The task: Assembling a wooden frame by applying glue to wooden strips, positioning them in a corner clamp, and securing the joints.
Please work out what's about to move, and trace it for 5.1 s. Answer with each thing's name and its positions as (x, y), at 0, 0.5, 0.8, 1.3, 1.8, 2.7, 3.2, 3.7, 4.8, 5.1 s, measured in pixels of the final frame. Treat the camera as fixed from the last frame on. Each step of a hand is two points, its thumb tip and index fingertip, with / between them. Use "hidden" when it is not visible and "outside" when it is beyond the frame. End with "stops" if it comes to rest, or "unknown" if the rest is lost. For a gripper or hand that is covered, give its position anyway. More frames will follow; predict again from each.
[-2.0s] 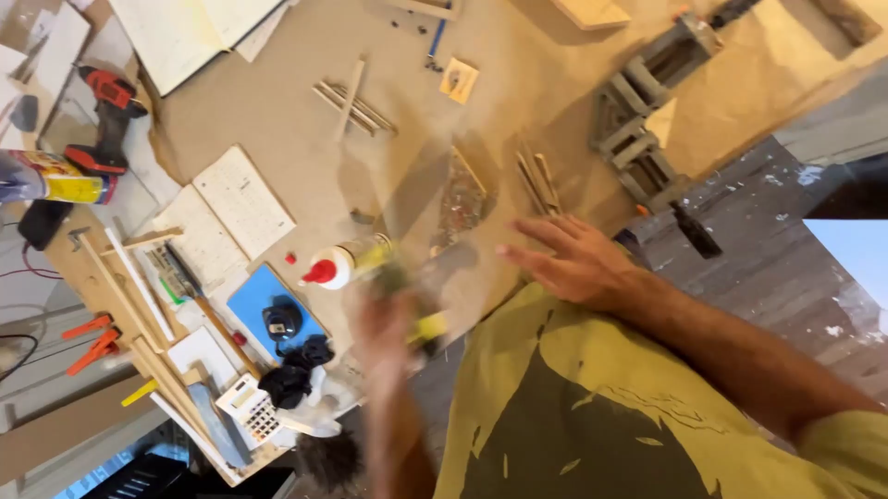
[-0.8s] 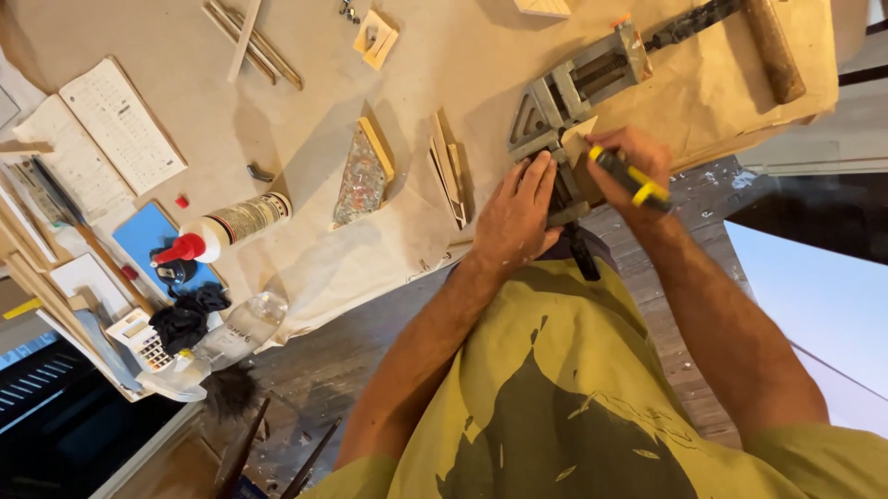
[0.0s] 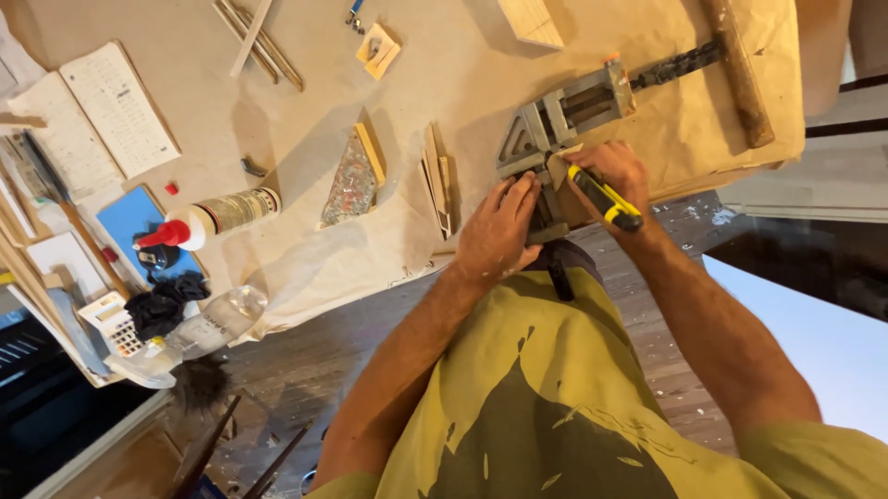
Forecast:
yellow and black utility knife: (604, 197) (610, 190) (624, 182) (624, 198) (607, 204) (605, 233) (444, 132) (209, 141) stops
thin wooden strip: hidden hidden hidden hidden hidden hidden hidden hidden (370, 246) (357, 261)
left hand: (534, 245)/(538, 184) (535, 243)/(538, 183) (535, 244)/(537, 183) (539, 243)/(542, 180) (533, 243)/(538, 182) (504, 226)/(497, 231) (359, 340)/(362, 355) (387, 337)/(387, 334) (381, 246)/(384, 227) (359, 256)/(363, 244)
right hand: (562, 173)/(575, 171) (561, 175)/(572, 169) (577, 160)/(585, 160) (569, 186)/(590, 175) (575, 189)/(566, 182) (527, 238)/(529, 245) (415, 203)/(431, 194) (298, 176)/(298, 163) (422, 254)/(435, 247) (440, 215)/(465, 186)

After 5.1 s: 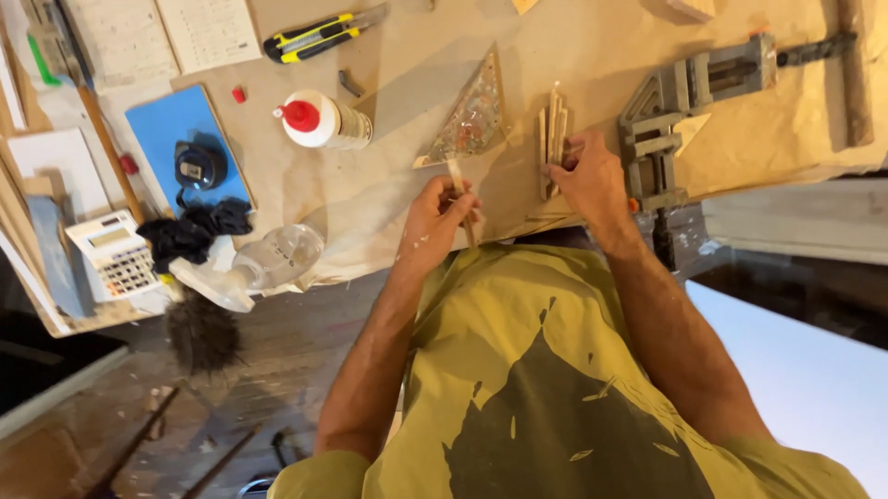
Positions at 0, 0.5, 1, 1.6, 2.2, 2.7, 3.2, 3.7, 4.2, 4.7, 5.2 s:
thin wooden strip: (462, 202) (508, 184) (559, 229) (509, 278) (473, 260) (455, 249) (462, 248) (454, 247) (452, 240) (466, 252) (439, 246)
thin wooden strip: (558, 146) (561, 174) (600, 212) (532, 243) (502, 234) (491, 269) (494, 232) (485, 260) (507, 235) (477, 253) (478, 169)
left hand: (470, 195)/(469, 186) (544, 188)/(531, 166) (601, 221)/(583, 211) (523, 250)/(521, 249) (491, 245)/(485, 242) (500, 251)/(491, 239) (495, 244)/(486, 229) (492, 243)/(490, 228) (459, 236)/(463, 214) (489, 246)/(470, 222) (452, 236)/(432, 225)
right hand: (544, 172)/(575, 146) (555, 212)/(574, 195) (621, 211)/(614, 202) (549, 229)/(539, 227) (512, 227)/(509, 227) (512, 228)/(509, 234) (512, 224)/(509, 219) (529, 197)/(518, 205) (518, 208)/(505, 192) (489, 223)/(477, 207) (533, 193)/(537, 174)

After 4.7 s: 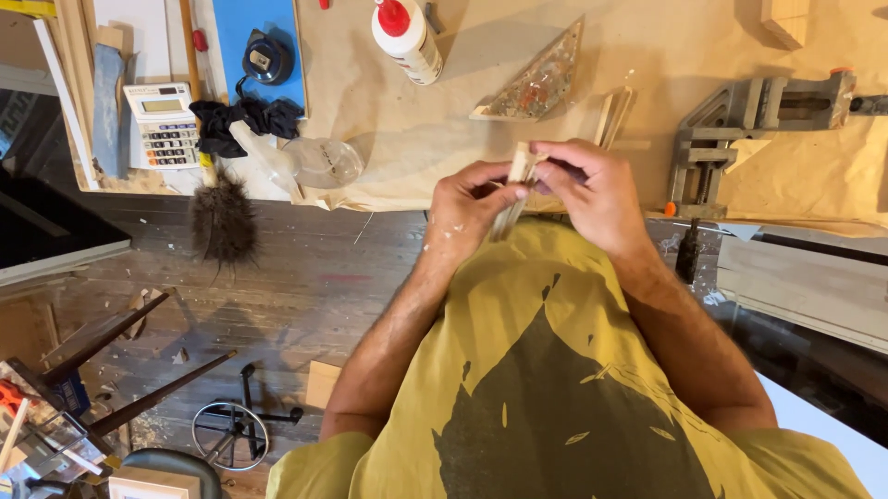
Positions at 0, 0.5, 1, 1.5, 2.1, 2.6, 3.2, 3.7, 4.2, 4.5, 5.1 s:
thin wooden strip: (511, 190) (483, 183) (489, 213) (506, 214) (514, 198) (517, 187) (524, 184) (525, 184) (523, 187) (517, 214) (432, 192)
thin wooden strip: (520, 194) (544, 115) (523, 195) (519, 210) (523, 199) (525, 189) (533, 188) (533, 188) (531, 192) (522, 221) (439, 195)
left hand: (536, 188)/(523, 163) (499, 175)/(482, 162) (524, 223)/(522, 186) (521, 227)/(517, 212) (522, 215)/(523, 204) (523, 204)/(524, 194) (518, 192)/(529, 194) (519, 194)/(532, 190) (516, 198)/(531, 193) (509, 211)/(528, 221) (444, 211)/(428, 193)
right hand: (541, 166)/(534, 148) (591, 151)/(599, 134) (573, 162)/(561, 159) (537, 193)/(529, 192) (532, 187)/(545, 154) (536, 175)/(544, 147) (542, 179)/(544, 144) (544, 176)/(544, 146) (541, 184)/(539, 150) (531, 214)/(531, 180) (440, 140)/(430, 137)

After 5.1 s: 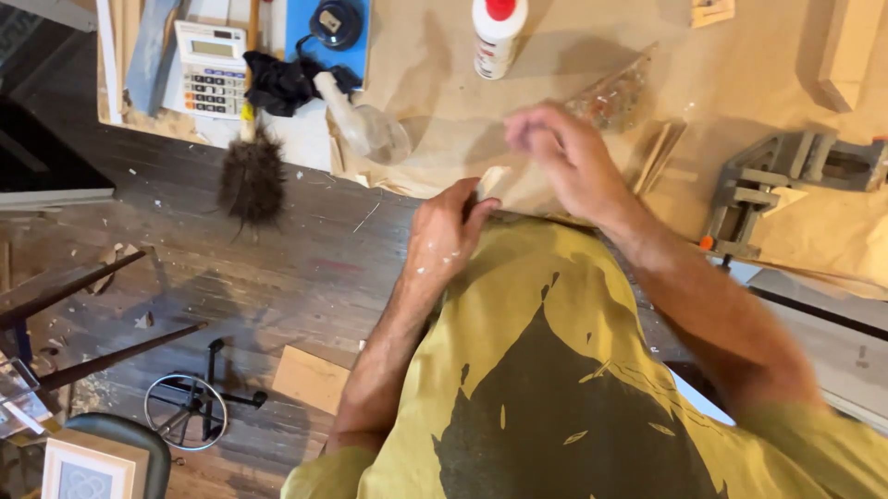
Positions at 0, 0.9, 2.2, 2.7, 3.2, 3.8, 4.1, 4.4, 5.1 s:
white glue bottle with red nozzle: (497, 33) (816, 19) (808, 86) (760, 133) (745, 134) (740, 141) (736, 140) (736, 152) (747, 173)
thin wooden strip: (488, 184) (498, 173) (526, 188) (534, 194) (530, 200) stops
thin wooden strip: (494, 189) (501, 179) (528, 196) (536, 201) (532, 207) stops
left hand: (498, 206)/(482, 185) (496, 189)/(489, 169) (527, 204)/(515, 183) (535, 211)/(522, 185) (533, 218)/(519, 191) stops
right hand: (523, 131)/(509, 127) (701, 156)/(712, 34) (738, 98)/(857, 44) (689, 160)/(787, 90) (673, 161)/(783, 99) (669, 166)/(774, 100) (657, 168)/(750, 100) (661, 178)/(758, 116) (675, 192)/(808, 145)

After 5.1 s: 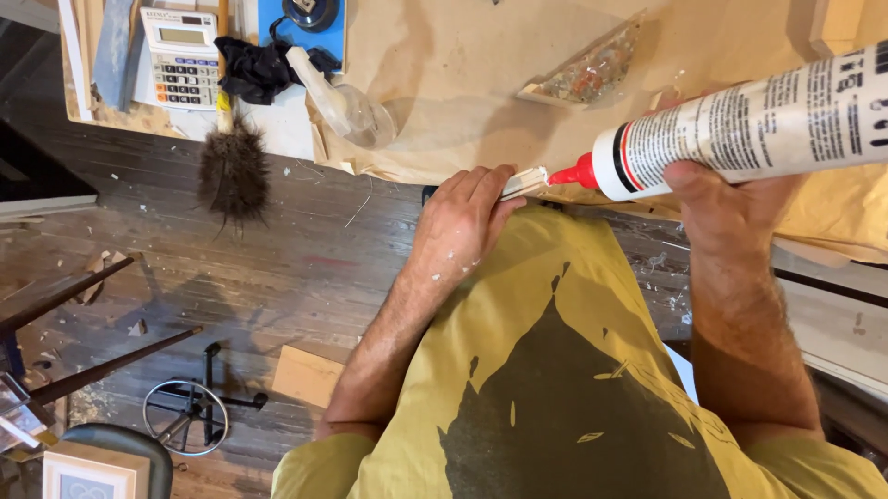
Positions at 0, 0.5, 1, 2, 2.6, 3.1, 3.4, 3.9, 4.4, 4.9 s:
white glue bottle with red nozzle: (746, 129) (741, 122) (736, 98) (504, 17) outside stops
thin wooden strip: (520, 182) (522, 181) (524, 180) (455, 183) (470, 169) (535, 178) (555, 180) (555, 180) (549, 178) (546, 178)
thin wooden strip: (523, 189) (524, 188) (527, 187) (458, 190) (474, 176) (539, 185) (559, 187) (560, 187) (553, 186) (550, 185)
left hand: (524, 200)/(511, 172) (525, 200)/(514, 172) (525, 199)/(513, 172) (452, 193)/(443, 171) (477, 187)/(471, 159) (539, 204)/(540, 171) (560, 209)/(560, 174) (560, 207)/(561, 175) (554, 206)/(553, 172) (549, 205)/(549, 172)
right hand: (671, 157)/(810, 93) (657, 160)/(772, 77) (658, 128)/(745, 58) outside/(486, 10) (564, 101)/(473, 130) (638, 222)/(563, 148) (717, 214)/(603, 171) (660, 243)/(594, 170) (621, 239)/(577, 162) (616, 251)/(568, 171)

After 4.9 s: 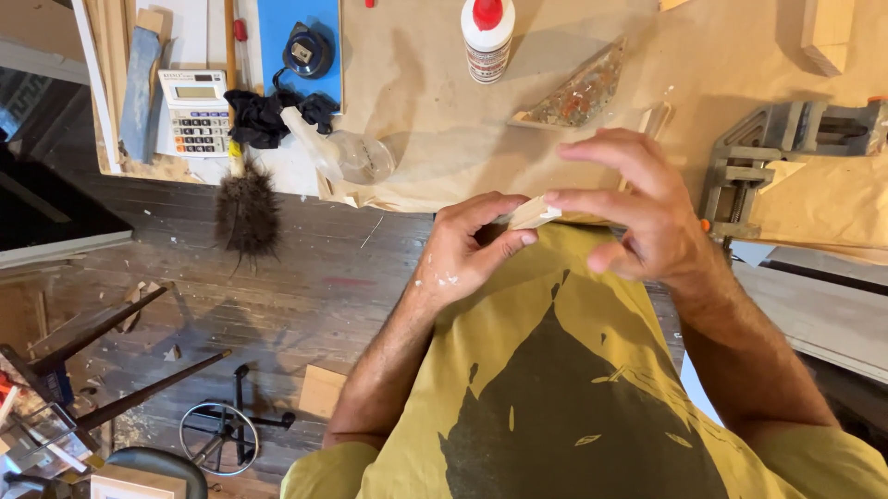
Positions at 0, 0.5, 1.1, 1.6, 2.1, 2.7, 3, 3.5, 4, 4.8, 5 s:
thin wooden strip: (529, 211) (530, 212) (524, 193) (527, 193) (526, 197) (519, 200) (550, 167) (559, 150) (561, 159) (759, 219) (778, 226)
thin wooden strip: (533, 218) (534, 218) (528, 199) (531, 200) (530, 204) (523, 205) (551, 174) (559, 156) (562, 165) (759, 227) (778, 234)
left hand: (533, 237)/(532, 205) (533, 236)/(532, 204) (524, 209)/(517, 181) (527, 209)/(517, 182) (527, 207)/(517, 182) (519, 215)/(512, 193) (539, 180)/(554, 150) (543, 166)/(557, 123) (548, 177)/(548, 150) (733, 249)/(758, 207) (738, 257)/(771, 210)
right hand: (596, 282)/(549, 204) (575, 272)/(523, 194) (575, 271)/(549, 168) (537, 254)/(538, 137) (628, 191)/(586, 138) (604, 152)/(609, 111) (592, 129)/(586, 87) (628, 127)/(610, 81) (615, 229)/(616, 239) (759, 241)/(755, 227) (774, 236)/(764, 234)

